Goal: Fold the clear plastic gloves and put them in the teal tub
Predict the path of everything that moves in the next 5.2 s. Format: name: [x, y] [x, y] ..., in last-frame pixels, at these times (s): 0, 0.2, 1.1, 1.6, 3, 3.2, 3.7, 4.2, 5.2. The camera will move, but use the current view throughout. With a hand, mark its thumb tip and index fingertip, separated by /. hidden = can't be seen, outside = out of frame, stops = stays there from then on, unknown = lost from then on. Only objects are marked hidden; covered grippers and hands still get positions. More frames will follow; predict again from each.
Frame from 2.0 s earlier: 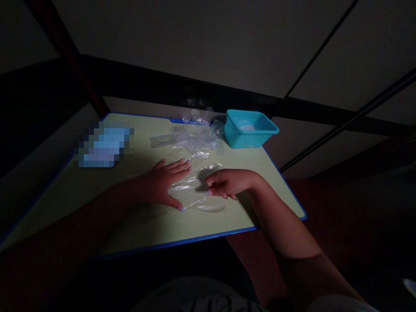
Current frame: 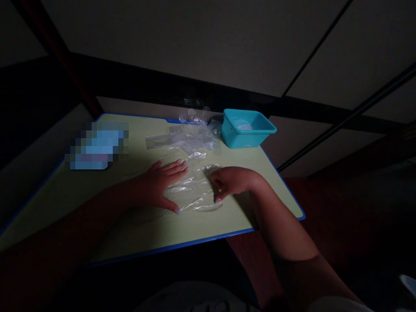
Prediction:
clear plastic glove: [188, 190] [188, 189] [183, 193] [184, 193] [185, 190] [184, 192] [183, 194] [181, 195] [180, 195]
left hand: [180, 211]/[189, 170] [180, 211]/[189, 170] [181, 204]/[178, 161] [178, 203]/[177, 160] [166, 150]/[158, 165] [161, 146]/[161, 164] [168, 163]/[162, 163] [169, 171]/[164, 171] [165, 165]/[163, 168]
right hand: [219, 202]/[220, 190] [220, 199]/[221, 188] [180, 200]/[173, 170] [192, 184]/[193, 163] [188, 202]/[180, 169] [187, 216]/[174, 183] [185, 230]/[165, 199] [183, 214]/[170, 187] [189, 185]/[183, 168]

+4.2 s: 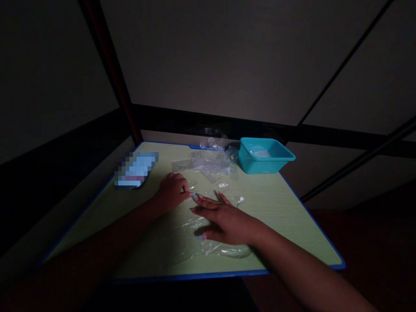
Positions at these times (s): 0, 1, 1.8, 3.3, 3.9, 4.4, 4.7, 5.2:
left hand: [189, 194]/[185, 193] [187, 187]/[185, 190] [201, 195]/[201, 188] [208, 210]/[207, 188] [204, 208]/[197, 186] [204, 217]/[202, 187] [202, 219]/[200, 184] [201, 193]/[200, 173]
right hand: [201, 241]/[191, 210] [208, 210]/[203, 192] [211, 197]/[208, 176] [203, 221]/[206, 192] [203, 221]/[205, 193] [205, 230]/[198, 202] [210, 237]/[203, 204] [212, 222]/[206, 213]

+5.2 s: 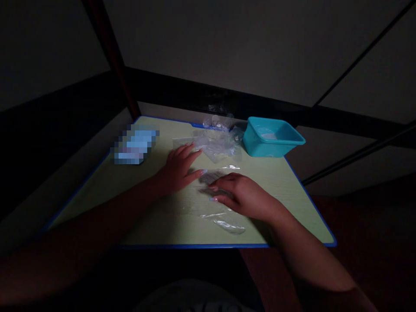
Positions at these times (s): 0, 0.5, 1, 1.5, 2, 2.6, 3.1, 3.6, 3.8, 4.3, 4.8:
left hand: [202, 171]/[202, 152] [201, 169]/[201, 154] [207, 186]/[199, 190] [206, 182]/[195, 189] [206, 183]/[195, 189] [212, 194]/[207, 200] [210, 200]/[209, 205] [210, 195]/[207, 201] [208, 193]/[205, 199] [211, 204]/[201, 215] [213, 229]/[215, 233]
right hand: [213, 200]/[208, 191] [222, 224]/[221, 219] [218, 207]/[216, 212] [233, 231]/[228, 222] [232, 221]/[231, 226] [222, 206]/[222, 210] [220, 201]/[222, 208] [237, 234]/[225, 223] [231, 230]/[229, 226] [227, 224]/[226, 228] [227, 218]/[225, 223]

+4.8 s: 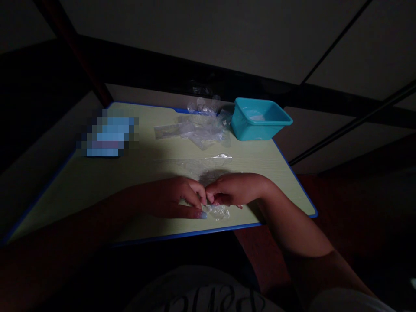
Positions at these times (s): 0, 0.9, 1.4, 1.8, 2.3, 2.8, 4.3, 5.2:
left hand: [202, 217]/[205, 220] [205, 213]/[211, 209] [206, 211]/[213, 204] [205, 210]/[213, 204] [205, 202]/[214, 170] [202, 211]/[216, 180] [201, 213]/[216, 187] [200, 216]/[209, 176]
right hand: [217, 204]/[215, 209] [219, 188]/[219, 192] [211, 182]/[220, 188] [215, 173]/[222, 181] [220, 191]/[223, 179] [222, 185]/[227, 172] [225, 185]/[226, 174] [220, 179]/[220, 185]

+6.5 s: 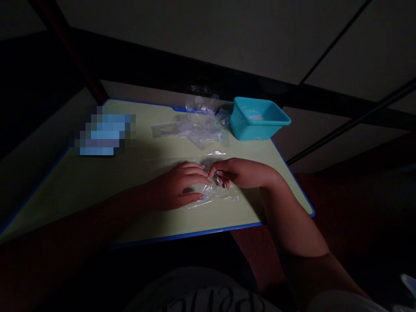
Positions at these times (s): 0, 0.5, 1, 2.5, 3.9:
left hand: [204, 195]/[211, 187] [203, 195]/[214, 188] [203, 192]/[214, 187] [204, 188]/[212, 187] [201, 178]/[208, 179]
right hand: [227, 179]/[211, 182] [225, 178]/[212, 180] [222, 178]/[222, 184] [224, 181]/[220, 184] [215, 161]/[211, 160]

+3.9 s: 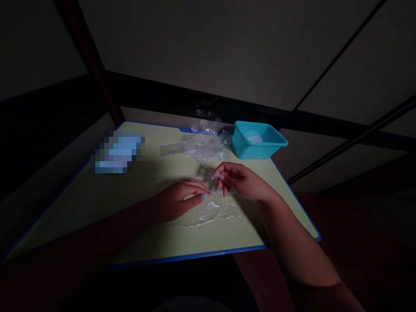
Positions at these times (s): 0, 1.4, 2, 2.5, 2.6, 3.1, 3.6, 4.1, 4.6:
clear plastic glove: [196, 198] [196, 197] [197, 196] [195, 198] [195, 198] [197, 199] [193, 200] [188, 200] [187, 204]
right hand: [218, 180]/[215, 179] [224, 201]/[216, 163] [221, 196]/[218, 164] [222, 199]/[216, 165] [223, 202]/[216, 166] [219, 183]/[221, 177] [206, 205]/[197, 174] [207, 217]/[194, 179] [194, 232]/[181, 186]

